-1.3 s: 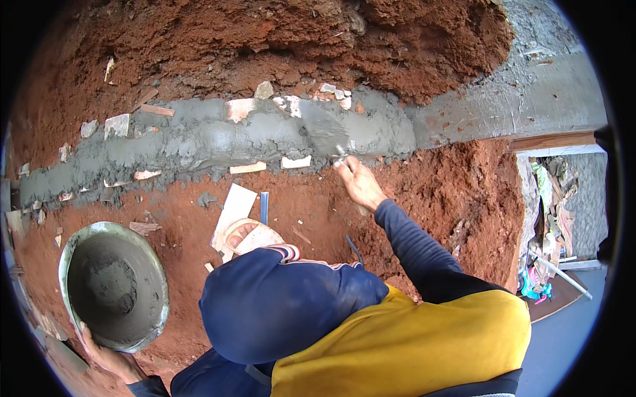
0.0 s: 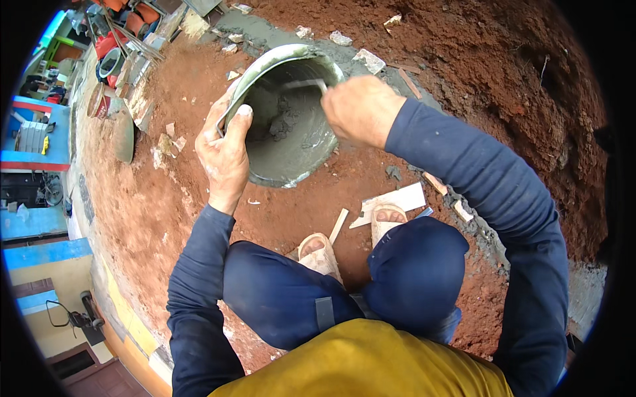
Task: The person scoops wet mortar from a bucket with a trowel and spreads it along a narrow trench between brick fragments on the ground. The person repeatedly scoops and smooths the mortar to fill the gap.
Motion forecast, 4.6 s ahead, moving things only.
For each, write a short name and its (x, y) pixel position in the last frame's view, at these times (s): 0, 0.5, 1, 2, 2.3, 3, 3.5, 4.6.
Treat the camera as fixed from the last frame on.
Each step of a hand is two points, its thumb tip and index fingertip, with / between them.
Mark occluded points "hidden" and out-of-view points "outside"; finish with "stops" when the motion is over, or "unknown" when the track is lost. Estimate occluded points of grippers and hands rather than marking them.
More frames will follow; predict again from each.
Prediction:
pale green mortar bucket: (285, 119) (295, 129) (285, 133) (267, 130) (264, 134) (265, 134) (265, 133) (297, 139)
steel trowel with pale handle: (296, 94) (308, 174) (453, 185) (498, 224) (497, 236) (490, 214) (502, 236) (307, 106)
left hand: (246, 111)/(238, 91) (248, 127)/(245, 110) (225, 118)/(232, 112) (208, 122)/(217, 117) (204, 127)/(212, 121) (204, 127)/(212, 121) (203, 129)/(212, 123) (247, 128)/(248, 114)
right hand: (335, 118)/(343, 116) (339, 182)/(330, 205) (464, 226)/(445, 226) (494, 239)/(483, 247) (494, 247)/(484, 256) (490, 231)/(481, 244) (499, 248)/(487, 256) (341, 138)/(343, 121)

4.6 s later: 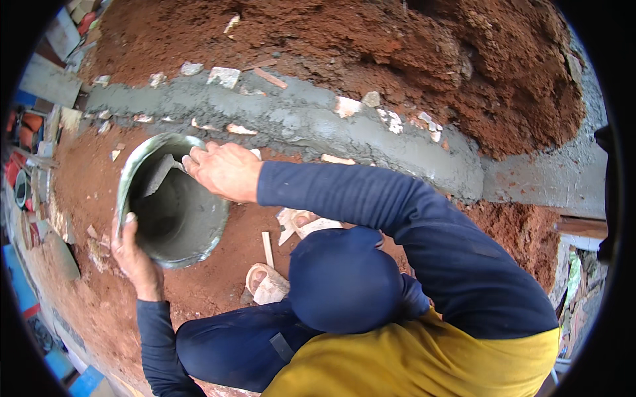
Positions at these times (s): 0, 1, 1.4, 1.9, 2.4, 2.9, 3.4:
pale green mortar bucket: (173, 203) (132, 199) (165, 194) (136, 209) (138, 205) (132, 211) (134, 212)
steel trowel with pale handle: (162, 171) (168, 169) (185, 222) (288, 133) (293, 135) (328, 137) (300, 130)
left hand: (126, 221)/(123, 204) (120, 225)/(108, 202) (125, 226)/(116, 202) (96, 241)/(96, 227) (97, 239)/(97, 225) (95, 246)/(97, 234) (96, 247)/(99, 235)
right hand: (207, 182)/(201, 164) (193, 183)/(203, 167) (206, 231)/(222, 250) (312, 165)/(320, 177) (307, 147)/(304, 165) (330, 152)/(328, 169) (303, 147)/(306, 162)

